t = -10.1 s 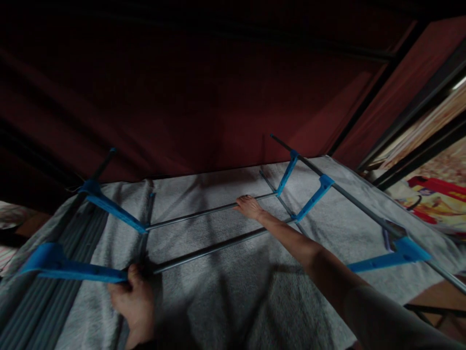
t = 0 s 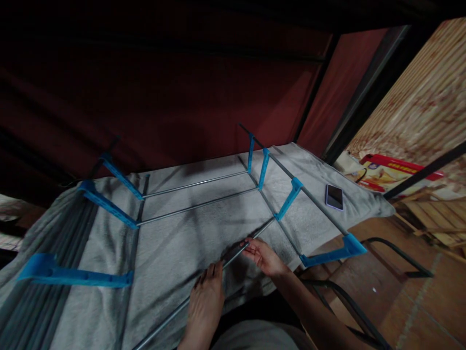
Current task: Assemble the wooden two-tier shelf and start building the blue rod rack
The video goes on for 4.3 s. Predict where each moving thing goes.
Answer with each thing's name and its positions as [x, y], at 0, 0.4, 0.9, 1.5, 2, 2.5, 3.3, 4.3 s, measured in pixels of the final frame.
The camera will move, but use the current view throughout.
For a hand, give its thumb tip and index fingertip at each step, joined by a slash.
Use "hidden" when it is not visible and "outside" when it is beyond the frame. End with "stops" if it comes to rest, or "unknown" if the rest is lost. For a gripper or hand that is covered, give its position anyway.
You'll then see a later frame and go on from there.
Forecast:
gray metal rod: [221, 267] [220, 266] [219, 262] [216, 261] [213, 260] [209, 259] [207, 257] [210, 252]
left hand: [210, 280]/[222, 266] [215, 273]/[220, 264] [216, 266]/[220, 261] [215, 263]/[220, 257] [215, 263]/[220, 256] [214, 260]/[219, 253] [214, 256]/[218, 251] [215, 254]/[219, 249]
right hand: [248, 240]/[247, 242] [246, 241]/[244, 243] [247, 239]/[246, 242] [248, 238]/[246, 240] [250, 242]/[248, 244] [286, 227]/[288, 219] [281, 227]/[278, 217] [281, 228]/[279, 219]

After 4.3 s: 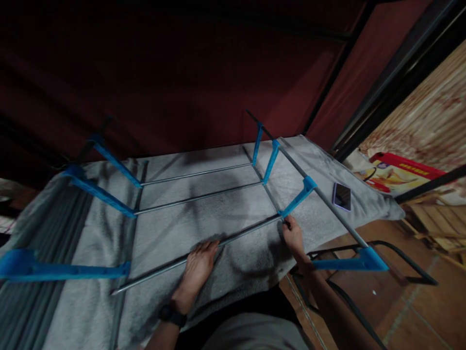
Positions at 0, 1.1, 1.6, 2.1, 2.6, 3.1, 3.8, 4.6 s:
gray rod rack with blue brackets: [207, 202] [206, 204] [206, 204] [207, 202] [206, 202] [213, 202] [214, 200] [219, 201]
gray metal rod: [211, 246] [212, 249] [211, 245] [210, 244] [211, 245] [214, 247] [218, 242] [220, 240]
left hand: [215, 249]/[219, 243] [222, 250]/[223, 248] [220, 245]/[222, 242] [220, 243]/[222, 243] [219, 250]/[219, 236] [123, 299]/[107, 293] [111, 272]/[114, 266] [109, 270]/[110, 267]
right hand: [285, 226]/[283, 216] [283, 226]/[283, 221] [284, 226]/[283, 217] [283, 226]/[282, 217] [287, 227]/[293, 214] [204, 254]/[191, 251] [147, 281]/[133, 282] [134, 283]/[127, 283]

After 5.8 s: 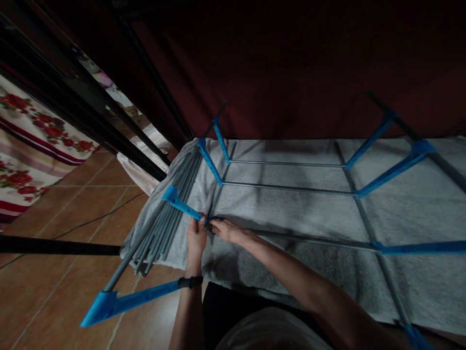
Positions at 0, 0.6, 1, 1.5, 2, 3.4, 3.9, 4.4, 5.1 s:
left hand: [205, 217]/[204, 218] [204, 218]/[204, 217] [206, 219]/[206, 217] [206, 219]/[207, 217] [208, 219]/[208, 219] [211, 223]/[211, 221] [212, 228]/[214, 226] stops

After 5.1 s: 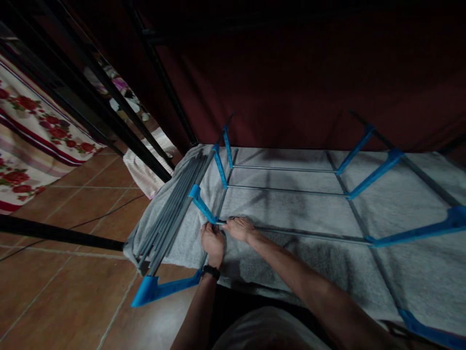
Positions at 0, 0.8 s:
right hand: [223, 226]/[228, 228] [353, 268]/[348, 261]

